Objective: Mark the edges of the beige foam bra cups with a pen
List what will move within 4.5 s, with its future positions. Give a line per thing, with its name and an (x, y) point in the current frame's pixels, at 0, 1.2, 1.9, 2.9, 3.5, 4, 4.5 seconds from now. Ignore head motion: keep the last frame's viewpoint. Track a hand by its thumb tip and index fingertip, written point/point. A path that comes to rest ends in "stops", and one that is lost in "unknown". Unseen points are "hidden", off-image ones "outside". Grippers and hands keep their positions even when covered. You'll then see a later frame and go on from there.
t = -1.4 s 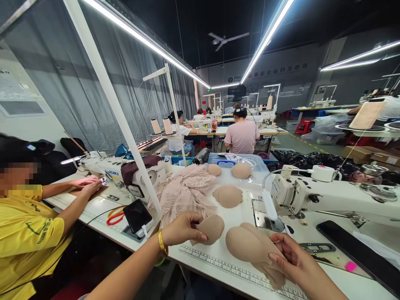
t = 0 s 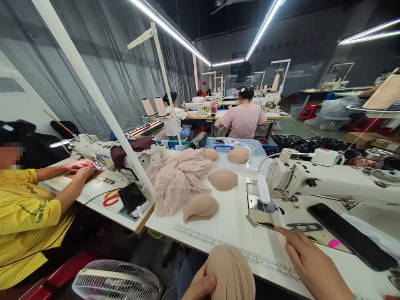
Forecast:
fanned stack of beige foam bra cups: (229, 273) outside outside outside stops
white pen with pink end: hidden (283, 297) outside outside outside outside outside
left hand: (211, 279)/(228, 258) outside outside/(238, 280) outside/(234, 288) outside/(234, 286) outside/(234, 287) outside/(234, 287)
right hand: (287, 241)/(275, 231) (278, 294)/(265, 277) outside (297, 289)/outside (296, 295)/outside (291, 292)/outside (291, 296)/outside

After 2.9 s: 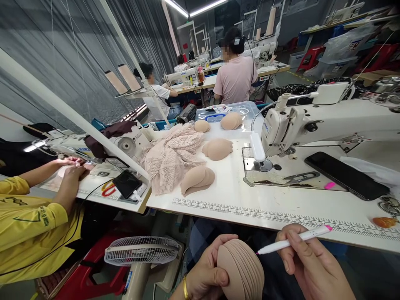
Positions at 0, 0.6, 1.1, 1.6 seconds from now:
right hand: (290, 231)/(285, 250) (289, 235)/(288, 257) (284, 234)/(278, 253) (284, 237)/(277, 256)

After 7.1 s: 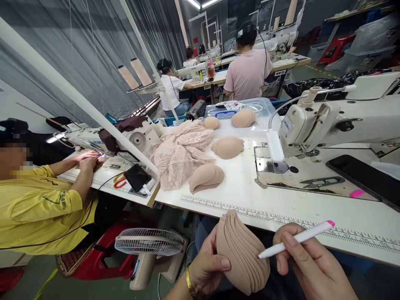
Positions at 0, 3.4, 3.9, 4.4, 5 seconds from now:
fanned stack of beige foam bra cups: (242, 254) (211, 123) stops
fanned stack of beige foam bra cups: (206, 178) (205, 178) (233, 199) (257, 262) (254, 274)
white pen with pink end: (296, 239) hidden (254, 204) (283, 245) (282, 244)
left hand: (231, 267)/(235, 218) (213, 177)/(207, 157) (228, 209)/(231, 193) (243, 262)/(255, 234) (244, 259)/(250, 237)

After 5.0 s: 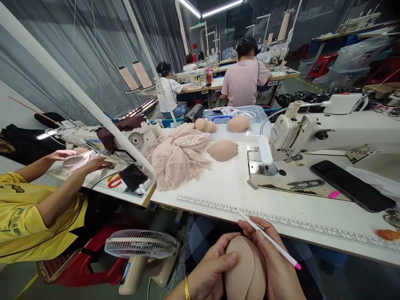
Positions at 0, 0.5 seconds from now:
fanned stack of beige foam bra cups: (245, 268) (239, 274)
left hand: (236, 255)/(242, 236) (228, 253)/(235, 236)

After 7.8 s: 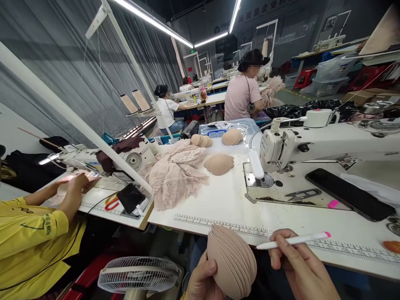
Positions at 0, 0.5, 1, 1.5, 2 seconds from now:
white pen with pink end: (294, 241) (288, 245) (286, 246) (290, 250) (290, 252)
left hand: (215, 261)/(230, 234) (216, 265)/(223, 231) (219, 268)/(232, 241) stops
right hand: (280, 235)/(273, 245) (278, 240)/(270, 253) (274, 240)/(267, 258) (276, 245)/(270, 265) (277, 248)/(271, 267)

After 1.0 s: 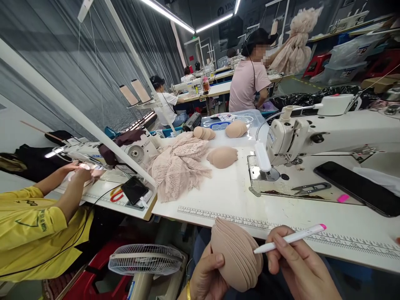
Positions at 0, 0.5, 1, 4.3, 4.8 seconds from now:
fanned stack of beige foam bra cups: (236, 254) (236, 254) (236, 254) (231, 129) (220, 131)
left hand: (222, 258)/(234, 232) (224, 256)/(238, 230) (224, 259)/(231, 224) (229, 127)/(225, 128) (227, 143)/(219, 137)
right hand: (278, 234)/(270, 250) (280, 237)/(273, 257) (281, 241)/(274, 259) unknown

